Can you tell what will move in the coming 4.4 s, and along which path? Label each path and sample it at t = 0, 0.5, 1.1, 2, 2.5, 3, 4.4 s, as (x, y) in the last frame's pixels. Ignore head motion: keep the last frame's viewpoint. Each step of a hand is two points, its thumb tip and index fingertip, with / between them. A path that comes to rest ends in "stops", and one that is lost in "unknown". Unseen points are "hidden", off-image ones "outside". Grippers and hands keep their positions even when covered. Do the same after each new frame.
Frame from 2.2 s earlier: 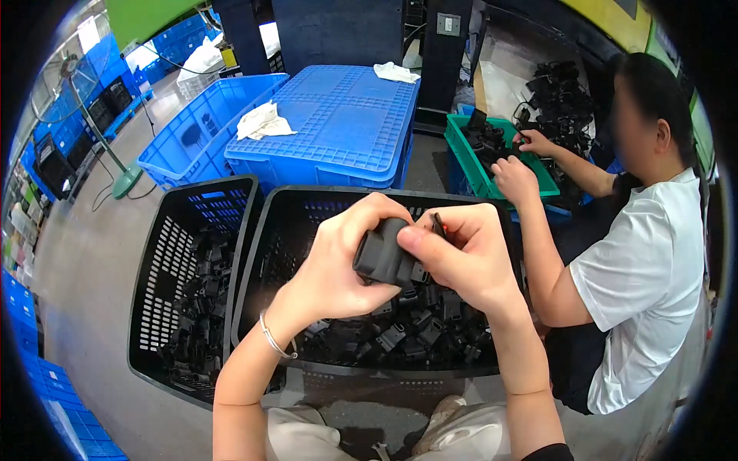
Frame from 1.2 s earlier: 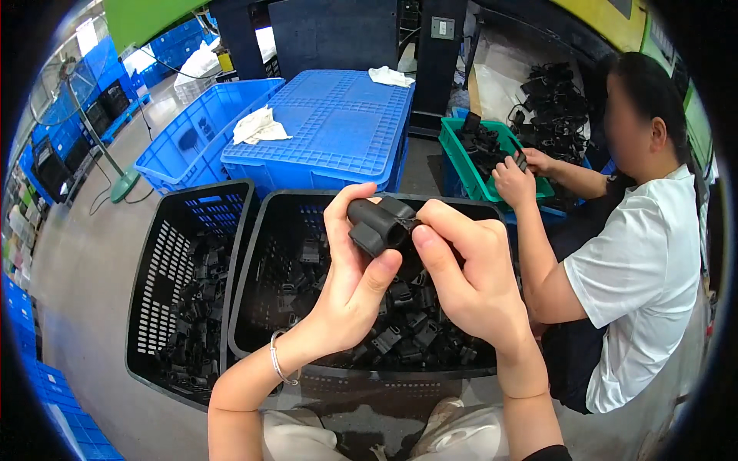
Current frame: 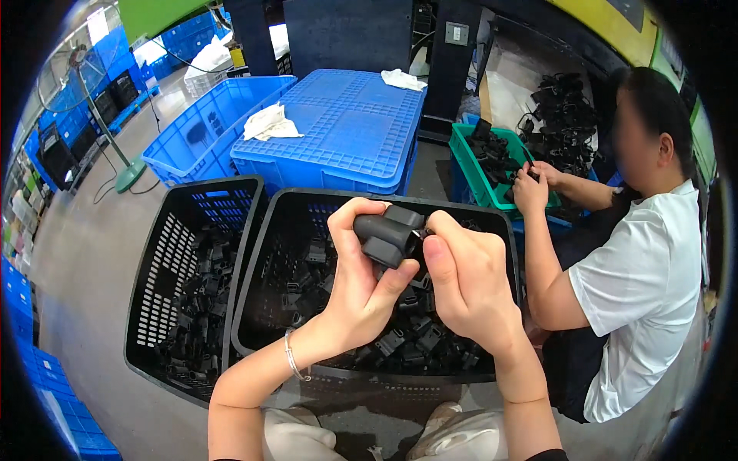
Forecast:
red and black trimming knife: (424, 234) (418, 237) (420, 227) (412, 231) (380, 257) (380, 243) (472, 213)
left hand: (421, 268)/(371, 199) (421, 263)/(376, 201) (416, 257)/(370, 195) (406, 247)/(378, 194) (397, 307)/(394, 303) (188, 331)/(189, 331) (369, 215)/(376, 148)
right hand: (413, 245)/(433, 250) (409, 244)/(429, 248) (406, 240)/(427, 243) (405, 240)/(427, 240) (379, 261)/(403, 267) (382, 250)/(396, 253) (440, 198)/(437, 193)

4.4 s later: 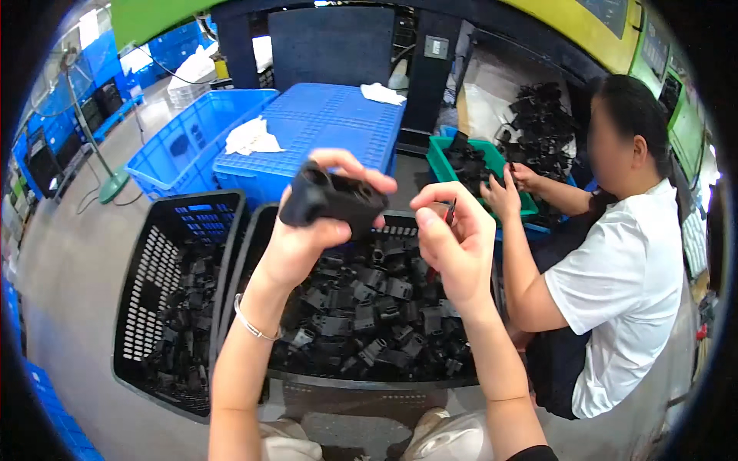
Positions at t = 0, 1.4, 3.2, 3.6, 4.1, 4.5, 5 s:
black molded plastic part: (331, 202) (370, 236) (354, 282) (351, 279) (346, 282) (350, 283) (355, 281)
red and black trimming knife: (446, 225) (421, 237) (382, 267) (377, 273) (378, 266) (380, 266) (384, 265)
left hand: (349, 230)/(356, 166) (351, 227)/(379, 200) (372, 273)/(372, 252) (367, 275)/(366, 257) (362, 277)/(365, 253) (365, 282)/(369, 253) (366, 284)/(367, 255)
right hand: (416, 212)/(414, 207) (418, 223)/(405, 239) (389, 277)/(386, 263) (383, 280)/(380, 266) (380, 276)/(376, 269) (382, 276)/(380, 258) (384, 276)/(382, 260)

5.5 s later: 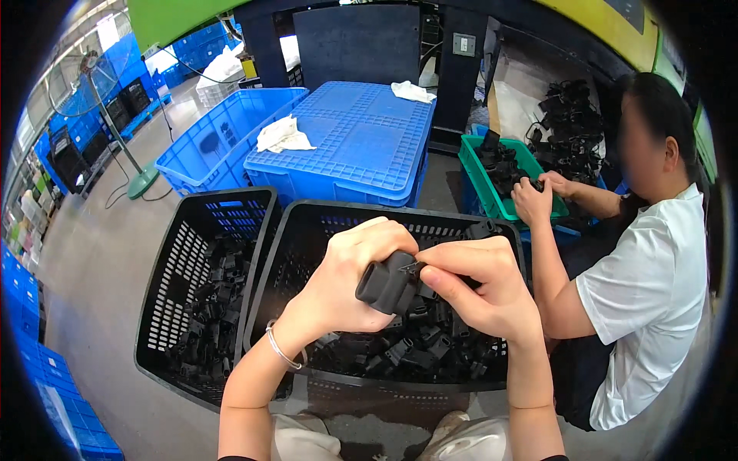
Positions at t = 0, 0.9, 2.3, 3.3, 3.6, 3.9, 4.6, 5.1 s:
black molded plastic part: (389, 282) (384, 273) (373, 290) (370, 283) (374, 280) (376, 279) (391, 268) (384, 285)
red and black trimming knife: (419, 267) (442, 229) (414, 293) (403, 279) (406, 274) (410, 280) (437, 244) (414, 237)
left hand: (398, 290)/(404, 260) (394, 283)/(400, 251) (401, 276)/(389, 255) (393, 263)/(382, 247) (389, 262)/(380, 247) (394, 265)/(384, 247) (386, 278)/(396, 245) (387, 308)/(384, 278)
right hand: (420, 276)/(419, 267) (429, 239)/(422, 229) (404, 300)/(406, 275) (397, 289)/(403, 269) (398, 291)/(401, 270) (401, 289)/(406, 268) (396, 250)/(411, 234) (406, 251)/(399, 248)

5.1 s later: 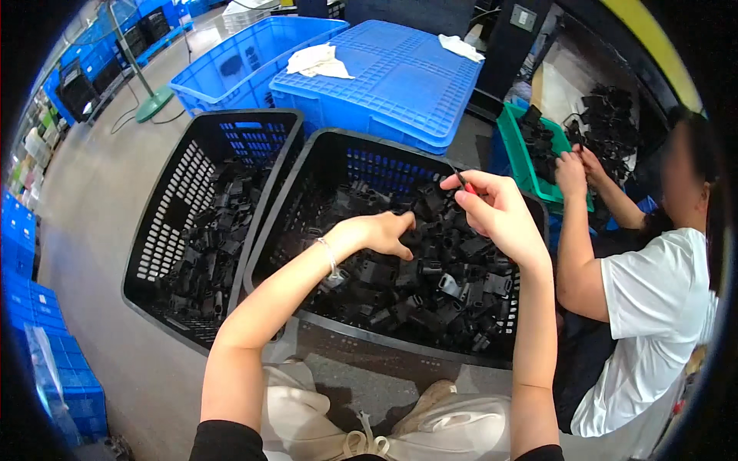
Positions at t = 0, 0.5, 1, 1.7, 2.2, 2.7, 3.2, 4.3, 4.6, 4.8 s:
black molded plastic part: hidden hidden (193, 233) (458, 162) (466, 193) (465, 157) (469, 177) (450, 203) (455, 212) (456, 210)
red and black trimming knife: (467, 187) (413, 228) (409, 227) (512, 170) (484, 244) (522, 181) (530, 175) (489, 205) (492, 200) (493, 199)
left hand: (409, 259)/(409, 226) (209, 246)/(200, 245) (208, 249)/(198, 237) (478, 204)/(465, 137) (466, 239)/(478, 147) (442, 140)/(457, 137) (463, 169)/(460, 141) (461, 200)/(475, 171) (470, 208)/(483, 176) (468, 204)/(480, 173)
right hand: (456, 199)/(446, 194) (409, 238)/(406, 231) (398, 241)/(400, 233) (490, 168)/(479, 162) (489, 163)/(473, 194) (482, 164)/(497, 157) (498, 171)/(498, 154) (487, 210)/(489, 196) (487, 212)/(489, 202) (490, 209)/(493, 196)

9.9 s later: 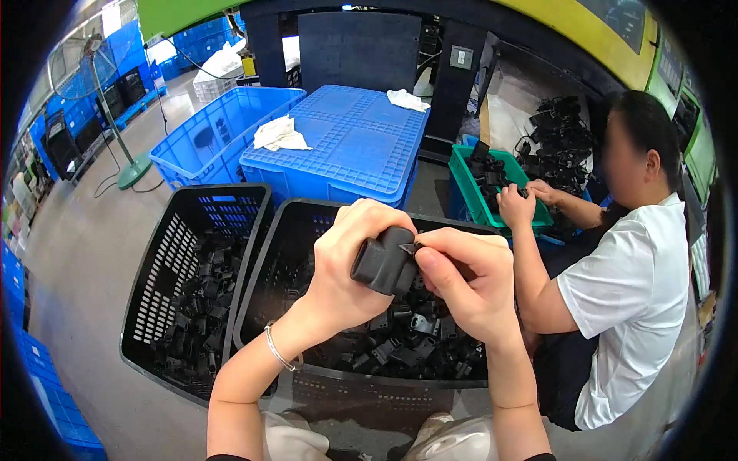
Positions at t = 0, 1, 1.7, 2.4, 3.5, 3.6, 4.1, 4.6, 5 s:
black molded plastic part: (385, 262) (404, 244) (371, 241) hidden hidden hidden hidden hidden hidden
black molded plastic part: hidden hidden hidden (179, 309) (425, 224) (417, 238) (397, 252) (397, 257) (397, 260)
red and black trimming knife: (416, 247) (438, 259) (426, 236) (397, 257) (476, 224) (463, 223) (434, 245) (426, 243) (425, 246)
left hand: (402, 254)/(402, 233) (416, 270)/(406, 230) (372, 259)/(361, 230) (189, 318)/(173, 308) (445, 258)/(427, 200) (425, 258)/(423, 212) (407, 254)/(406, 222) (410, 249)/(401, 231) (403, 253)/(402, 228)
right hand: (409, 261)/(409, 250) (409, 217)/(420, 242) (420, 203)/(402, 198) (373, 257)/(375, 261) (432, 226)/(435, 202) (448, 225)/(449, 211) (433, 250)/(434, 246) (419, 251)/(424, 243) (422, 255)/(420, 240)

